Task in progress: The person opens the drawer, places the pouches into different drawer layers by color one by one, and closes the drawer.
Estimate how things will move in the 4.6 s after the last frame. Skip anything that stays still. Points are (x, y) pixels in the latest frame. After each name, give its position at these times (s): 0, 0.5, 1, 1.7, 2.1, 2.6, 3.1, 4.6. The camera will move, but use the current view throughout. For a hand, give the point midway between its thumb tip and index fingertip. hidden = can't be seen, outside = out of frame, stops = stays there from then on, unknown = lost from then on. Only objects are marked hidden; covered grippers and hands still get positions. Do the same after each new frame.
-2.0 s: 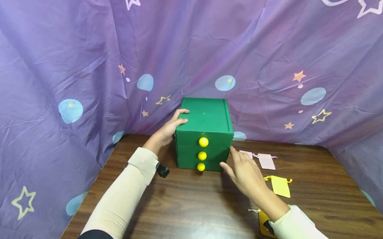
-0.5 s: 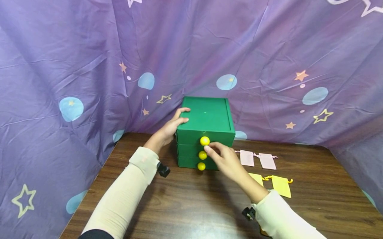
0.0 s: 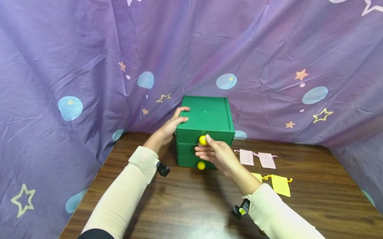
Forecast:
green drawer with yellow knob: (204, 137) (204, 137) (203, 138) (204, 142) (204, 144) (204, 148) (204, 151) (204, 155)
right hand: (208, 139) (206, 139) (206, 140) (206, 145) (206, 149) (205, 154) (204, 158) (205, 165)

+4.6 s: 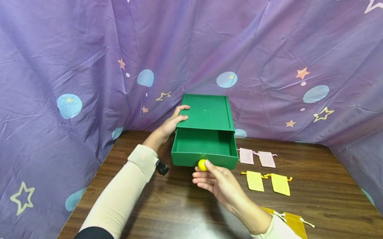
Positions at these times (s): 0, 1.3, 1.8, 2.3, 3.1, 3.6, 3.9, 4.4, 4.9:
right hand: (205, 164) (215, 168) (221, 169) (228, 170) (235, 171) (239, 170) (241, 169) (244, 167) (249, 165)

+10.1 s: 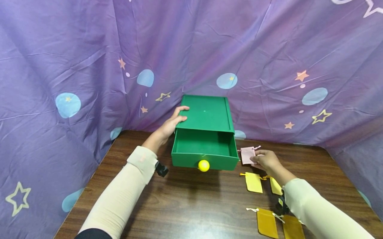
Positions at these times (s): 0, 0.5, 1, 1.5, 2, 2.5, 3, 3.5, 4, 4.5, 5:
pink drawstring pouch: (248, 155) (248, 155) (247, 155) (246, 154) (246, 152) (249, 151) (249, 150) (249, 147) (247, 144) (245, 141) (245, 138)
right hand: (254, 157) (253, 157) (252, 157) (252, 155) (253, 152) (254, 152) (256, 150) (256, 147) (256, 144) (252, 141) (253, 137)

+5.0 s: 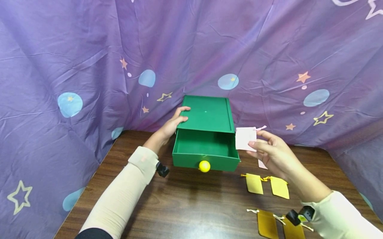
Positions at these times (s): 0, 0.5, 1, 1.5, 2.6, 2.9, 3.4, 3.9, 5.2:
pink drawstring pouch: (246, 139) (239, 138) (229, 140) (218, 143) (200, 143) (195, 144) (190, 145) (191, 146) (192, 148)
right hand: (254, 138) (246, 137) (238, 138) (228, 141) (209, 142) (205, 143) (202, 142) (203, 143) (213, 139)

